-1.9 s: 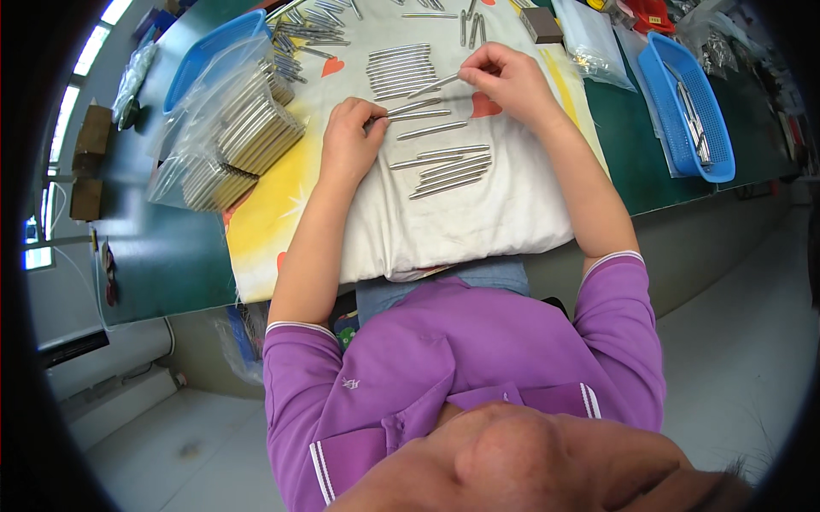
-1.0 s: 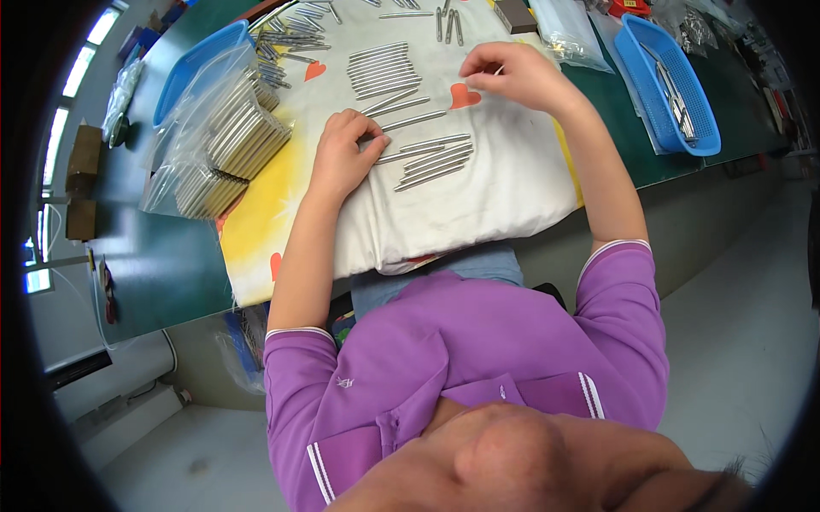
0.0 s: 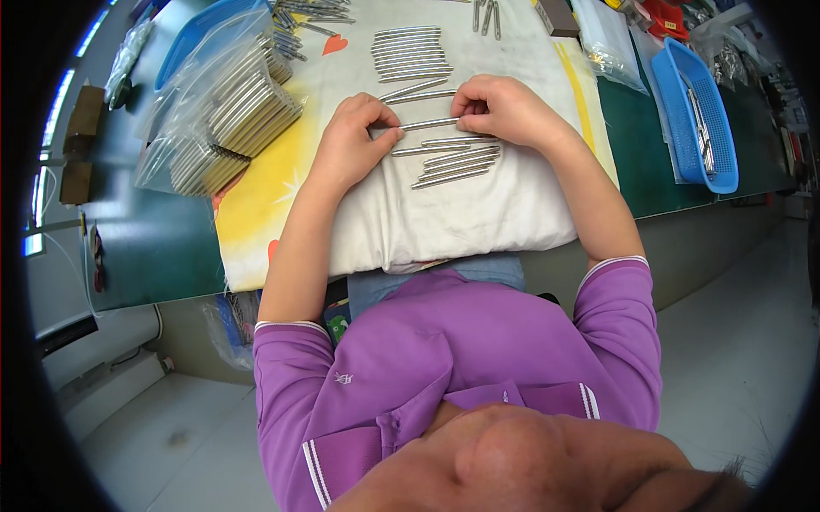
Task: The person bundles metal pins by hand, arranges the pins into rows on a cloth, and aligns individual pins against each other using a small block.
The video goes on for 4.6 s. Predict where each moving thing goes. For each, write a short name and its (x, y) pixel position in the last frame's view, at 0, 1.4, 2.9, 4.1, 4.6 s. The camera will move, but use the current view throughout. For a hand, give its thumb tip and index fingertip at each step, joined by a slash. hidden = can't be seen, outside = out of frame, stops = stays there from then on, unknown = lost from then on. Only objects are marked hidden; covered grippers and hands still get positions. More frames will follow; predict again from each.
dark gray block: (557, 17) (557, 17) (557, 17) (529, 22) (513, 49)
silver metal pin: (428, 124) (418, 106) stops
left hand: (396, 134)/(391, 127) (387, 114)/(385, 110) (388, 115)/(386, 107) (389, 108)/(390, 104) (391, 108)/(389, 104)
right hand: (463, 122)/(460, 113) (454, 100)/(457, 92) (450, 108)/(452, 103) (553, 37)/(551, 9) (504, 69)/(524, 38)

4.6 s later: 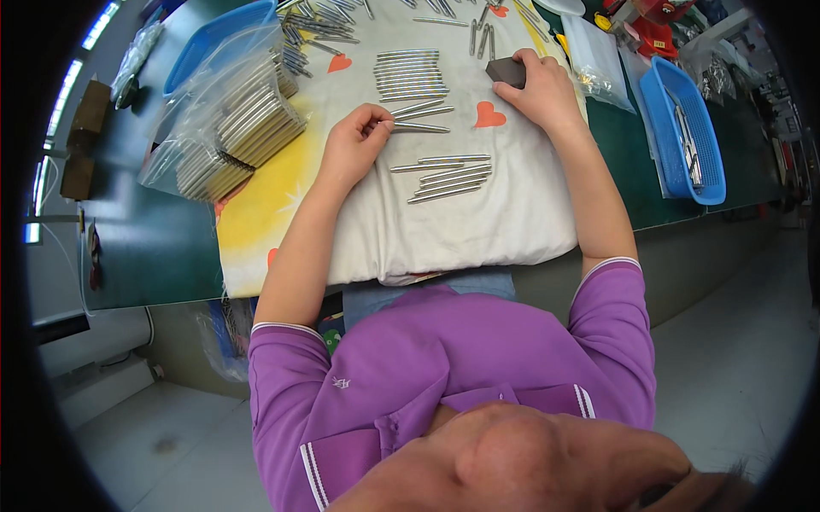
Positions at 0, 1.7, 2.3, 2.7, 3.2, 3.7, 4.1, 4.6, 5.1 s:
dark gray block: (507, 72) (430, 108) (424, 117) (439, 85) (439, 85) (438, 86) (424, 122) (492, 71) (492, 71)
silver metal pin: (455, 159) (455, 159) (455, 159) (455, 159) (455, 159) (455, 159) (454, 158) (453, 157) (424, 147)
left hand: (390, 125)/(389, 122) (390, 125)/(390, 123) (389, 125)/(389, 122) (389, 126)/(390, 123) (392, 126)/(391, 123) (392, 126)/(391, 124) (392, 126)/(393, 123) (384, 117)/(376, 113) (398, 151)/(394, 143)
right hand: (499, 90)/(518, 61) (440, 124)/(426, 89) (437, 128)/(420, 92) (446, 114)/(431, 78) (447, 107)/(434, 72) (447, 108)/(433, 73) (436, 142)/(415, 109) (483, 144)/(481, 131) (448, 139)/(445, 132)

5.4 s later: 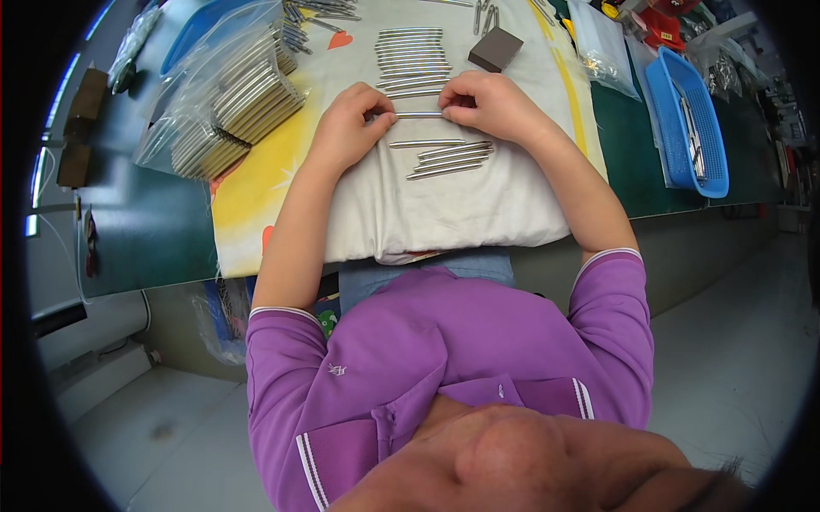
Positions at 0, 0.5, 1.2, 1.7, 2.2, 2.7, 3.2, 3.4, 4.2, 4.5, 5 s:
silver metal pin: (427, 143) (427, 143) (427, 132) (425, 125) (424, 115) (423, 102) stops
silver metal pin: (455, 148) (455, 148) (455, 148) (455, 148) (455, 148) (455, 148) (447, 145) (434, 144) (427, 120) stops
left hand: (390, 118)/(387, 112) (385, 113)/(382, 106) (399, 136)/(390, 127) (397, 123)/(388, 119) (396, 123)/(389, 116) (388, 110)/(384, 106) (400, 126)/(388, 120) (404, 146)/(395, 131) (392, 130)/(388, 123) (394, 135)/(390, 126) (389, 127)/(385, 122)
right hand: (449, 113)/(446, 102) (451, 100)/(452, 92) (448, 122)/(450, 115) (456, 133)/(454, 120) (458, 113)/(458, 104) (461, 92)/(465, 85) (487, 137)/(483, 131) (474, 132)/(474, 127) (468, 113)/(467, 105) (467, 117)/(468, 109) (463, 119)/(465, 114)

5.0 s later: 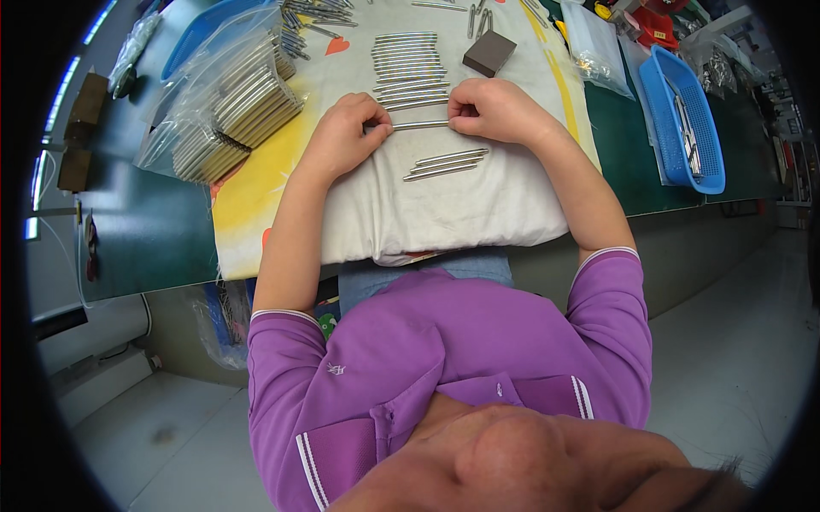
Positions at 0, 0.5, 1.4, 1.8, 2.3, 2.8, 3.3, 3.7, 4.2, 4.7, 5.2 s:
silver metal pin: (452, 155) (452, 155) (421, 115) (421, 118) (422, 120) (430, 116) stops
silver metal pin: hidden hidden hidden (530, 45) (530, 45) (532, 37) (421, 90) (427, 87) (428, 91) stops
left hand: (386, 130)/(382, 126) (384, 116)/(379, 112) (390, 122)/(386, 115) (390, 127)/(385, 119) (391, 124)/(383, 120) (391, 110)/(386, 106) (394, 104)/(397, 92) (393, 103)/(401, 105) (397, 106)/(406, 106) stops
right hand: (458, 121)/(460, 116) (469, 130)/(470, 120) (455, 113)/(456, 103) (456, 115)/(457, 107) (473, 84)/(476, 77) (544, 50)/(553, 50) (449, 75)/(449, 78) (452, 66)/(439, 66) (449, 65)/(446, 72) (449, 63)/(462, 81) (450, 62)/(464, 86)

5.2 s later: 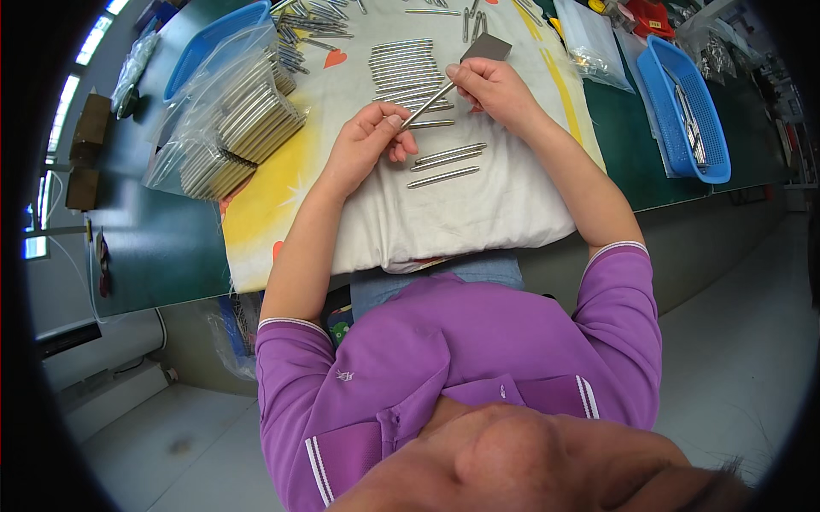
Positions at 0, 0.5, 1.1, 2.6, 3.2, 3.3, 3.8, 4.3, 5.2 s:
silver metal pin: (427, 105) (429, 102) (428, 106) (424, 108) (429, 109) (430, 109) (414, 114) stops
left hand: (398, 116)/(410, 116) (395, 114)/(408, 113) (395, 114)/(408, 117) (391, 108)/(407, 116) (402, 118)/(410, 121) (403, 120)/(411, 123) (394, 127)/(390, 117) stops
right hand: (445, 69)/(461, 92) (447, 67)/(466, 94) (446, 67)/(467, 97) (446, 72)/(466, 103) (445, 72)/(464, 101) (445, 71)/(464, 100) (449, 113)/(458, 117) (447, 123)/(458, 119) (446, 121)/(457, 120)

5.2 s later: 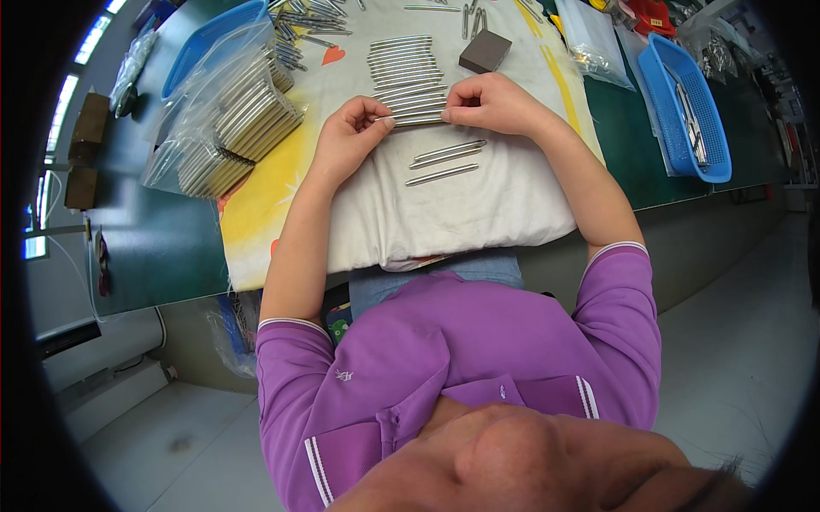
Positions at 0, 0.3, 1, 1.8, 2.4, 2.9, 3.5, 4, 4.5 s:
left hand: (392, 122)/(388, 114) (391, 122)/(388, 116) (397, 133)/(393, 124) (401, 134)/(401, 135) (388, 113)/(401, 118) (391, 122)/(396, 118) stops
right hand: (446, 118)/(457, 118) (445, 118)/(457, 118) (445, 112)/(453, 109) (445, 106)/(453, 109) (444, 102)/(453, 111) (442, 118)/(447, 117) (448, 123)/(448, 113) (446, 117)/(447, 107) (446, 109)/(447, 98)

